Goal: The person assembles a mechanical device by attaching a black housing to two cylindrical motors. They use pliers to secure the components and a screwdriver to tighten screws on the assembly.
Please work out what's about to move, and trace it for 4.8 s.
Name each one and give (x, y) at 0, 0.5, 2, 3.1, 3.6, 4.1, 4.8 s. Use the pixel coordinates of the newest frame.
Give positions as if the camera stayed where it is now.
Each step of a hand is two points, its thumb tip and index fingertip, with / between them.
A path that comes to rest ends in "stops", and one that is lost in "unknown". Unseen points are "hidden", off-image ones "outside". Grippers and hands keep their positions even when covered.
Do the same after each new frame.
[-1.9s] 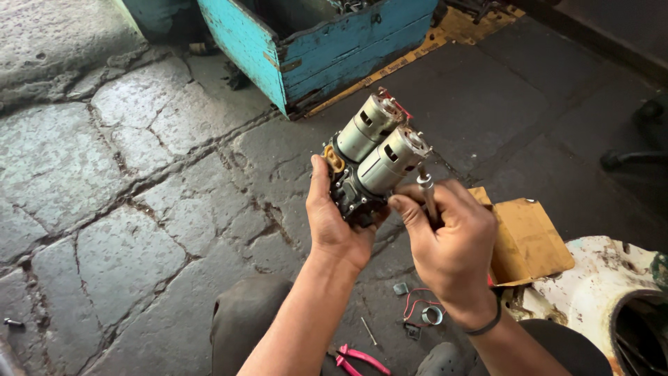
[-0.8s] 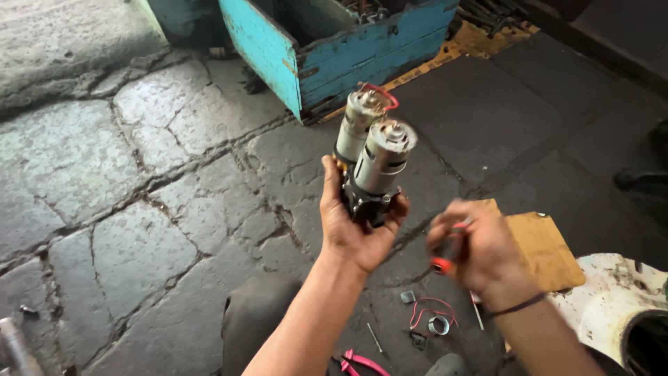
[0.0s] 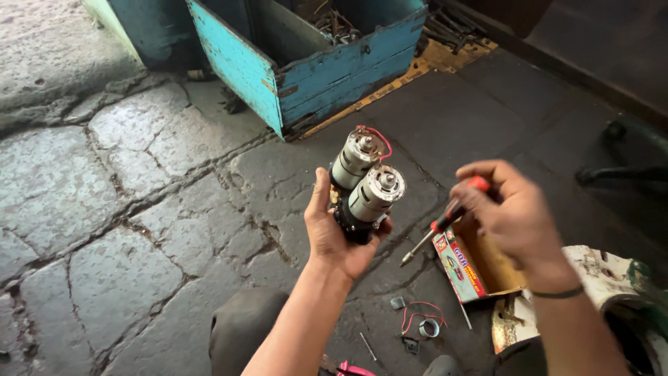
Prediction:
red and black socket screwdriver: (447, 219) (501, 168) (428, 191) (441, 169) (432, 177) (434, 182) (427, 178)
left hand: (315, 170)/(355, 171) (318, 173)/(355, 174) (318, 180)/(349, 186) (322, 180)/(353, 188) (323, 180)/(359, 189) (320, 180)/(358, 188) (321, 180)/(364, 190)
right hand: (459, 188)/(460, 176) (538, 157)/(573, 95) (452, 184)/(448, 152) (475, 140)/(470, 105) (444, 163)/(453, 116) (441, 159)/(450, 112) (446, 161)/(444, 120)

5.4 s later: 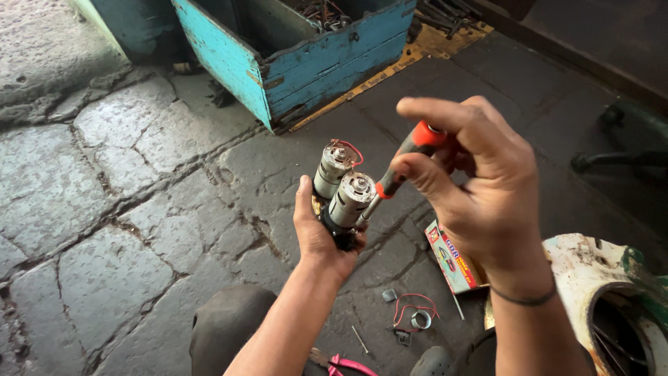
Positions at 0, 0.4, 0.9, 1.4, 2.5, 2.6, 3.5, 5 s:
red and black socket screwdriver: (398, 174) (397, 176) (392, 178) (395, 177) (398, 181) (402, 181) (402, 180) (416, 181)
left hand: (300, 177)/(349, 187) (301, 176)/(348, 187) (304, 177)/(350, 188) (305, 176)/(349, 187) (307, 180)/(346, 192) (309, 179)/(346, 191) (310, 181)/(349, 194) (330, 176)/(347, 189)
right hand: (393, 162)/(405, 106) (402, 159)/(409, 108) (397, 170)/(403, 113) (411, 160)/(418, 106) (414, 164)/(410, 103) (416, 165)/(414, 108) (401, 153)/(409, 108) (418, 179)/(427, 119)

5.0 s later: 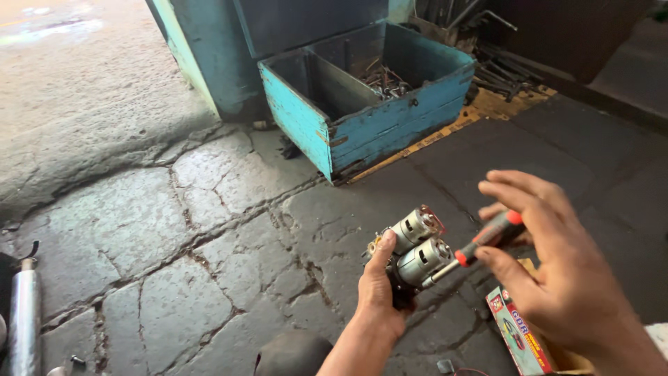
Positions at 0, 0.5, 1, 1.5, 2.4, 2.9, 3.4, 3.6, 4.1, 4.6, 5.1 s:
twin-motor pump assembly with black housing: (410, 254) (373, 255) (383, 273) (391, 268) stops
red and black socket screwdriver: (475, 249) (442, 307) (440, 340) (453, 323) (454, 338) (444, 343) (452, 323) (451, 331) (448, 320) (451, 338) (448, 335)
left hand: (388, 233)/(403, 246) (373, 233)/(368, 240) (386, 263)/(361, 248) (389, 260)/(374, 250) (387, 265)/(369, 253) (385, 265)/(365, 250) (385, 258)/(376, 252) (387, 260)/(375, 252) (382, 257)/(369, 250) stops
right hand: (476, 247)/(485, 193) (460, 324)/(448, 298) (444, 343)/(445, 329) (459, 336)/(458, 317) (456, 355)/(458, 329) (446, 360)/(444, 349) (465, 344)/(461, 321) (451, 332)/(456, 324) (462, 330)/(456, 310) (459, 347)/(457, 326) (454, 336)/(455, 328)

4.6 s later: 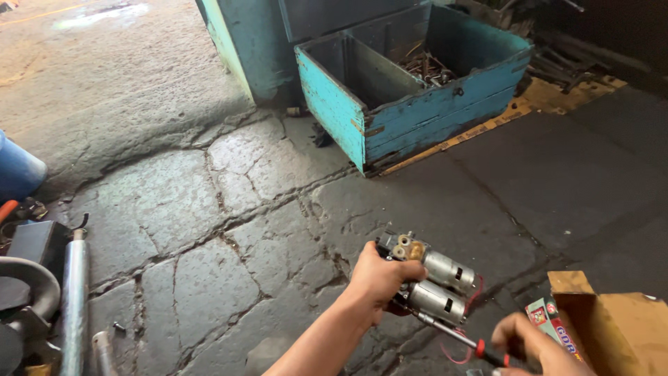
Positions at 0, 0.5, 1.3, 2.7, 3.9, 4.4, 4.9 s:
red and black socket screwdriver: (486, 352) (487, 352) (487, 361) (491, 352) (494, 338) (485, 361) (491, 354)
left hand: (424, 268)/(400, 248) (419, 267)/(401, 253) (424, 267)/(404, 252) (419, 265)/(402, 255) (420, 262)/(406, 256) (422, 270)/(409, 263) (420, 269)/(413, 264)
right hand: (496, 362)/(494, 340) (494, 355)/(495, 345) (492, 364)/(492, 359) (492, 365)/(493, 344) (506, 350)/(508, 332) (485, 365)/(490, 361) (479, 364)/(491, 346)

